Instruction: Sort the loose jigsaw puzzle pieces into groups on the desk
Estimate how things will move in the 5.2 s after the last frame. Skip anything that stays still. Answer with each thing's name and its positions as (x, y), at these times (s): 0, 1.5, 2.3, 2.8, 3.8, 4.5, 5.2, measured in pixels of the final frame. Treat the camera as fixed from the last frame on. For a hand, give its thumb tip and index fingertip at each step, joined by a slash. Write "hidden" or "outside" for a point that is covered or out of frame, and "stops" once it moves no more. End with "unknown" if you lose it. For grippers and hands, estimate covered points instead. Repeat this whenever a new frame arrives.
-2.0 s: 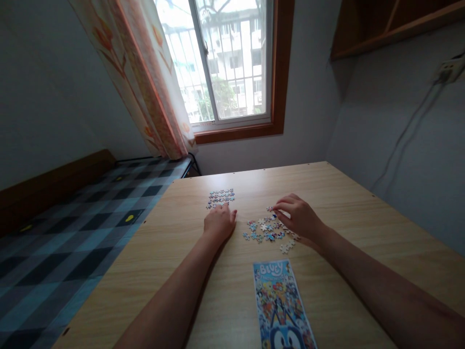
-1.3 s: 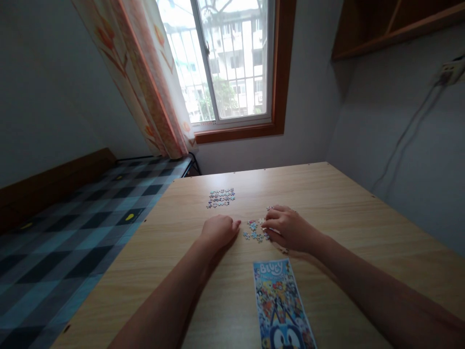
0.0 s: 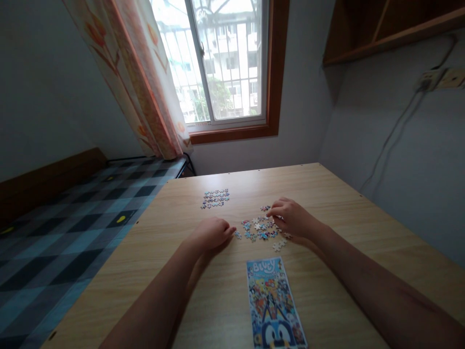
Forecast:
multicolored jigsaw piece: hidden hidden hidden hidden (253, 229) (231, 212) (230, 218)
left hand: (235, 229)/(224, 239) (262, 251)/(265, 242) (253, 233)/(254, 224) (252, 233)/(253, 226) (252, 233)/(253, 229) (229, 215)/(231, 220) (226, 227)/(227, 224)
right hand: (274, 218)/(267, 219) (274, 231)/(272, 233) (276, 231)/(272, 233) (276, 231)/(270, 234) (269, 225)/(269, 229) (273, 208)/(271, 209) (291, 196)/(290, 196)

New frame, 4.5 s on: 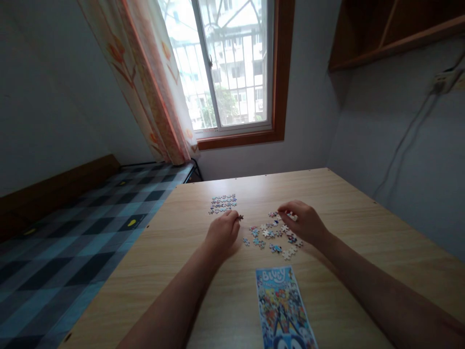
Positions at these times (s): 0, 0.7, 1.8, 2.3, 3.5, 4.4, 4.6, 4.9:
multicolored jigsaw piece: (240, 217) (239, 223) (237, 211) stops
left hand: (238, 221)/(239, 225) (235, 232)/(236, 230) (238, 219)/(237, 212) (237, 217)/(236, 211) (237, 215)/(236, 212) stops
right hand: (282, 214)/(280, 214) (300, 202)/(299, 201) (297, 204)/(295, 204) (296, 205)/(294, 205) (294, 206)/(293, 206) (294, 205)/(293, 206) (295, 205)/(293, 205) (289, 209)/(285, 207)

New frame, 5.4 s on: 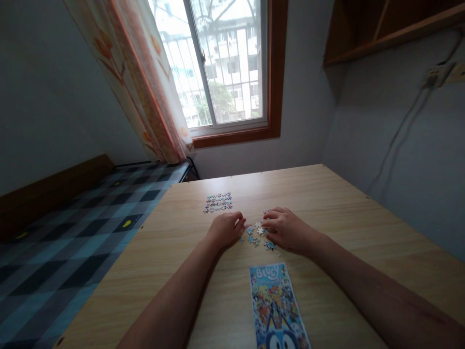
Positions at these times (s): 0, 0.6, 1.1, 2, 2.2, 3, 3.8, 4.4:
pale blue jigsaw piece: hidden hidden (259, 223) (260, 222) (260, 223) (206, 220) (207, 218) (208, 215)
left hand: (245, 220)/(242, 224) (263, 234)/(263, 234) (258, 227)/(258, 229) (258, 226)/(259, 222) (260, 227)/(261, 226) (204, 224)/(204, 227) (208, 220)/(203, 228) (208, 215)/(203, 224)
right hand: (267, 235)/(264, 232) (271, 229)/(270, 231) (274, 228)/(269, 226) (265, 226)/(264, 227) (264, 227)/(263, 227) (282, 207)/(278, 206) (283, 207)/(279, 206) (281, 210)/(277, 211)

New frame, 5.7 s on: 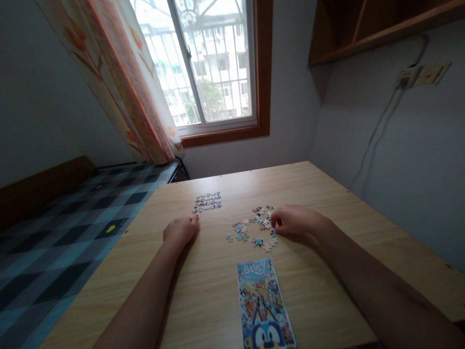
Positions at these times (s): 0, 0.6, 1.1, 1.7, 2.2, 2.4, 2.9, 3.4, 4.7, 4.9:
blue jigsaw piece: (275, 226) (279, 224) (280, 225) (280, 226) (291, 216) hidden hidden hidden hidden hidden
right hand: (279, 232)/(276, 231) (289, 226)/(286, 227) (288, 222)/(283, 223) (286, 228)/(284, 227) (296, 217)/(290, 214) (289, 208)/(285, 204) (281, 211)/(278, 211) (274, 217)/(274, 215) (283, 209)/(281, 211) (282, 209)/(281, 211)

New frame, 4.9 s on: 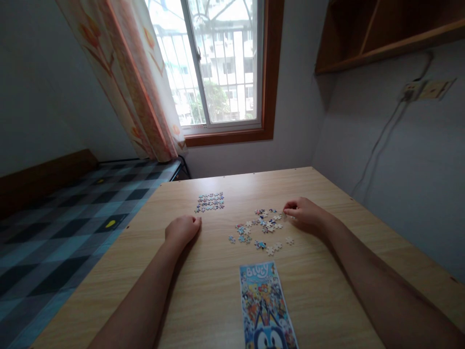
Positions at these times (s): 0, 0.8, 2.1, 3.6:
dark purple jigsaw piece: (284, 213) (262, 215) (229, 220) (220, 213)
left hand: (200, 219)/(195, 228) (218, 220)/(212, 231) (227, 225)/(229, 221) (216, 221)/(220, 214)
right hand: (286, 212)/(284, 215) (267, 209)/(266, 211) (266, 217)/(259, 212) unknown

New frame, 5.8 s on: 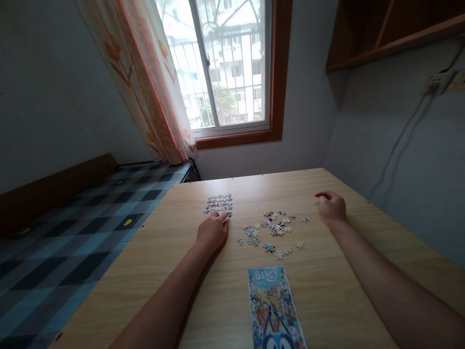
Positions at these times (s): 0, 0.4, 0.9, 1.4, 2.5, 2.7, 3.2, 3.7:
left hand: (227, 221)/(228, 214) (230, 221)/(230, 216) (226, 220)/(225, 217) (226, 219)/(223, 213) (224, 219)/(222, 212) (224, 219)/(223, 214) (241, 229)/(245, 227) (259, 247)/(264, 231)
right hand: (322, 200)/(316, 196) (321, 200)/(315, 196) (319, 200)/(313, 196) (283, 217)/(273, 214) (285, 207)/(280, 210) (278, 215)/(272, 215) (280, 219)/(272, 220) (285, 218)/(276, 219)

